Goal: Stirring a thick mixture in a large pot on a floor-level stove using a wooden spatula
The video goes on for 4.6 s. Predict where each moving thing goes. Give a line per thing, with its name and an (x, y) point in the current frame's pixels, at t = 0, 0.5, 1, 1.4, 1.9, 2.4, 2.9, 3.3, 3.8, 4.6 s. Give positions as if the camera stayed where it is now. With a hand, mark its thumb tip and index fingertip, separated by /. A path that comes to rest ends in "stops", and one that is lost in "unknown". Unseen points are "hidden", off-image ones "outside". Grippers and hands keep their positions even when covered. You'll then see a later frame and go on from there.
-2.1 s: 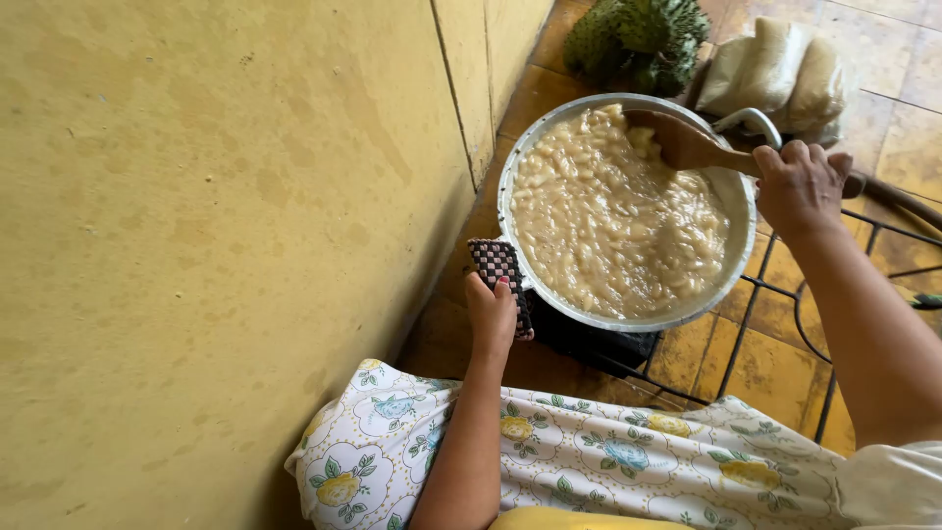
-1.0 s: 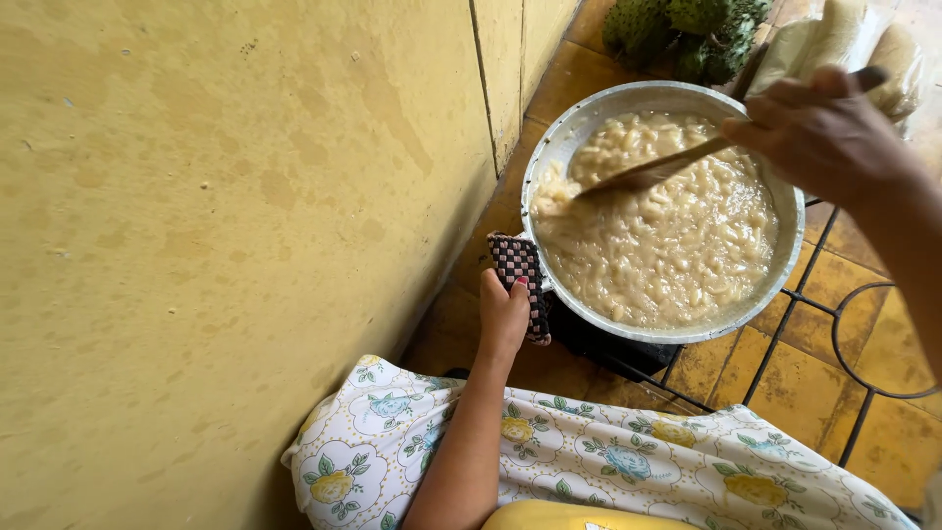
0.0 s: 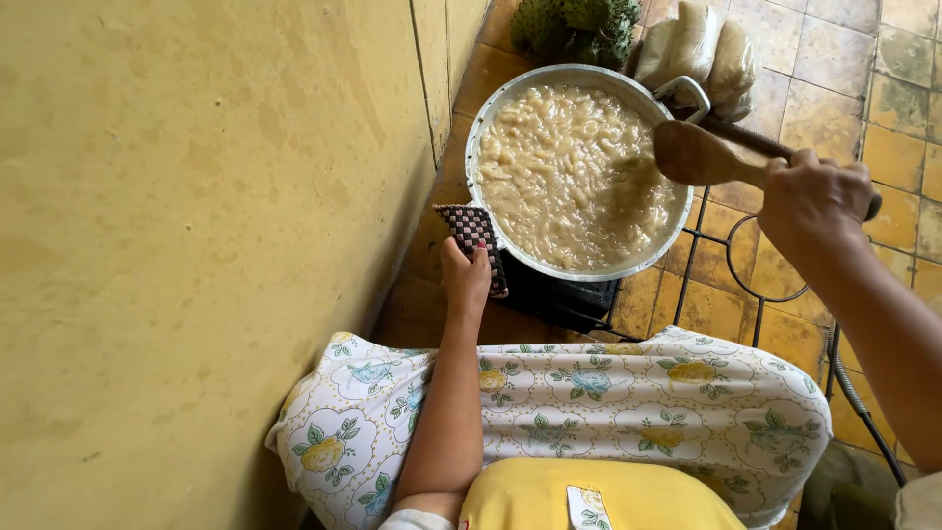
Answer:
wooden spatula: (743, 171) (718, 178) (680, 217) (706, 252) (629, 208) (607, 270) (631, 253) (544, 244) (614, 193) (727, 184)
right hand: (772, 174)/(792, 190) (759, 193)/(771, 206) (718, 232)/(729, 236) (769, 266)/(779, 270) (689, 245)/(682, 259) (637, 289)/(639, 306) (659, 277)/(646, 280) (557, 265)/(558, 273) (625, 207)/(620, 226) (752, 199)/(757, 204)

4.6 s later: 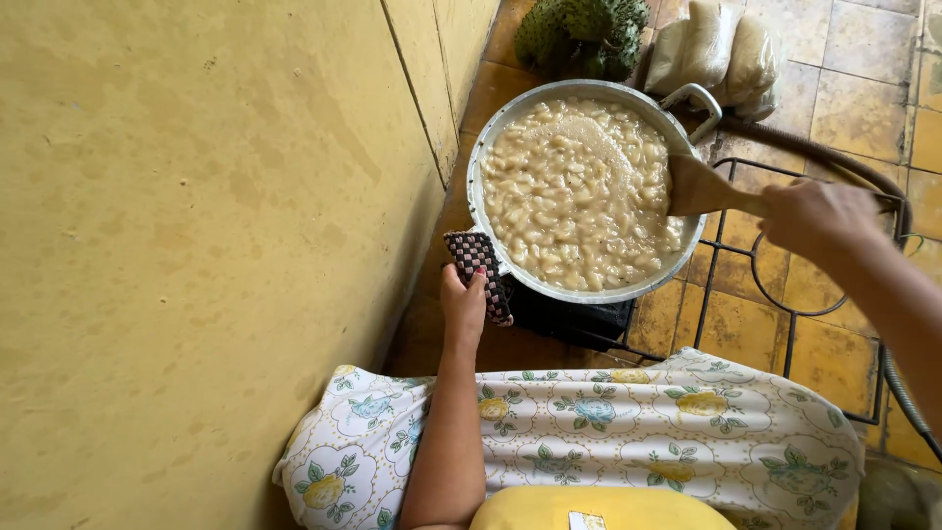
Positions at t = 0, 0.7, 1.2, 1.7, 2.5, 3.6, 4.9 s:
wooden spatula: (743, 200) (657, 187) (722, 223) (637, 208) (696, 255) (643, 202) (734, 124)
right hand: (771, 216)/(778, 220) (701, 193)/(707, 184) (748, 230)/(763, 253) (661, 213)/(668, 220) (716, 280)/(731, 280) (706, 234)/(685, 217) (773, 122)/(771, 122)

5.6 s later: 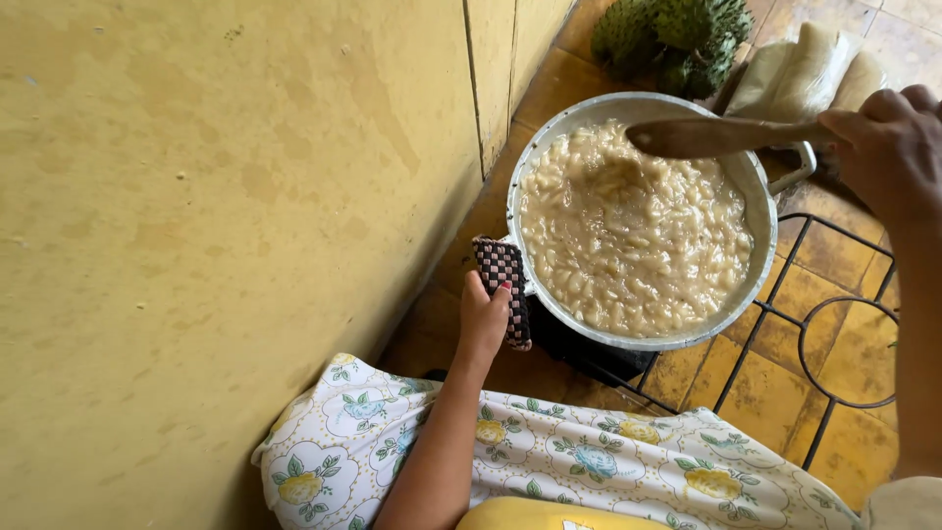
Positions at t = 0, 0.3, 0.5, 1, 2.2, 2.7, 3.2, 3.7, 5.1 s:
wooden spatula: (765, 134) (711, 116) (657, 153) (844, 215) (724, 287) (743, 260) (736, 339) (650, 284) (811, 279)
right hand: (831, 118)/(823, 114) (755, 107)/(743, 105) (705, 133)/(689, 134) (856, 239)/(888, 218) (737, 302)/(745, 310) (776, 268)/(798, 269) (756, 362)/(771, 371) (651, 300)/(671, 292) (867, 306)/(870, 307)

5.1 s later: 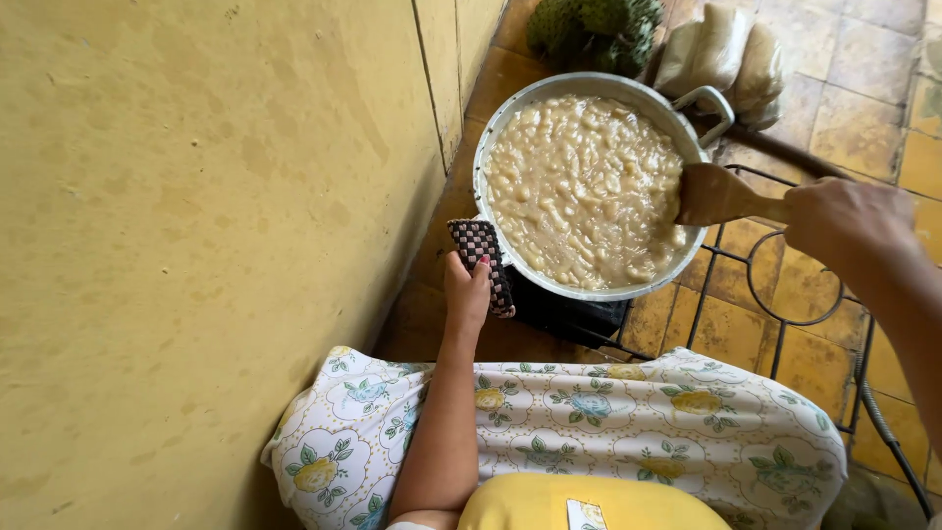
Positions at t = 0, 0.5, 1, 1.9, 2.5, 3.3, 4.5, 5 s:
wooden spatula: (758, 206) (662, 201) (705, 174) (644, 206) (765, 194) (615, 223) (721, 272) (615, 275)
right hand: (808, 220)/(811, 221) (674, 213)/(676, 202) (741, 180)/(740, 167) (666, 229)/(668, 217) (797, 204)/(817, 207) (627, 240)/(641, 237) (796, 273)/(789, 273) (625, 297)/(634, 284)

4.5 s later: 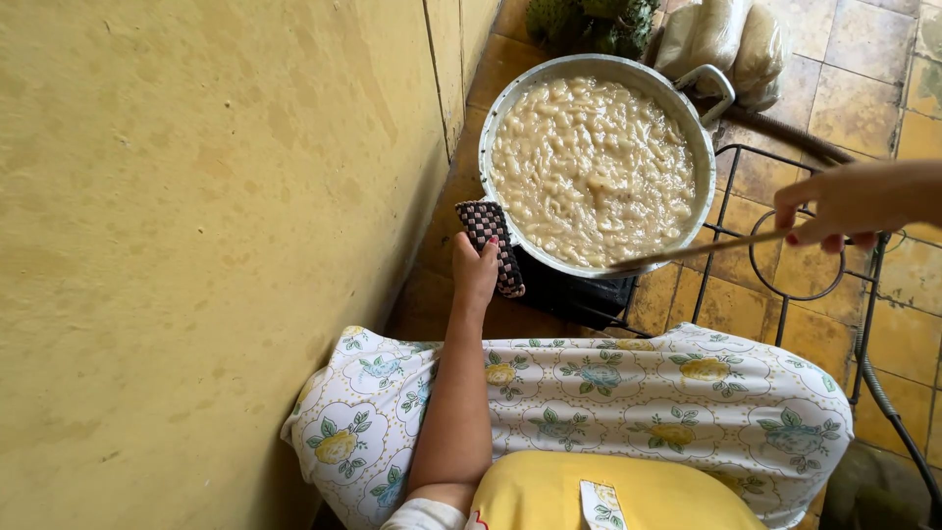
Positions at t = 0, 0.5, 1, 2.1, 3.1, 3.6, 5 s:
wooden spatula: (724, 244) (620, 251) (596, 197) (771, 180) (697, 143) (710, 209) (680, 220)
right hand: (799, 242)/(792, 242) (629, 273)/(638, 260) (596, 221)/(608, 214) (813, 191)/(818, 191) (738, 147)/(718, 122) (725, 226)/(730, 226) (687, 240)/(696, 239)

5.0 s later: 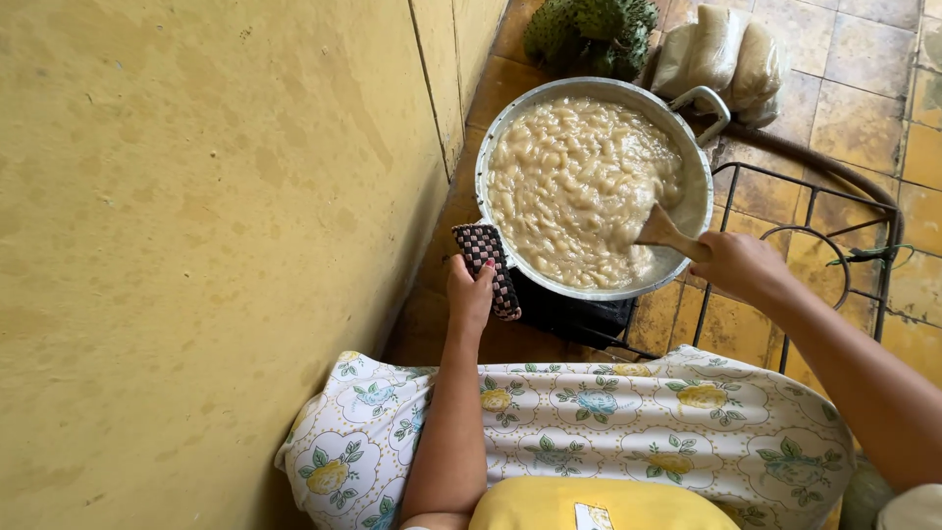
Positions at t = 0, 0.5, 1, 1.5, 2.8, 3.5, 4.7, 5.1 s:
wooden spatula: (683, 244) (627, 198) (756, 191) (660, 251) (716, 200) (690, 170) (719, 153) (698, 196)
right hand: (691, 265)/(700, 263) (655, 223)/(654, 210) (785, 193)/(806, 206) (672, 269)/(688, 264) (756, 211)/(758, 216) (716, 186)/(713, 175) (779, 154)/(771, 137) (716, 201)/(721, 208)

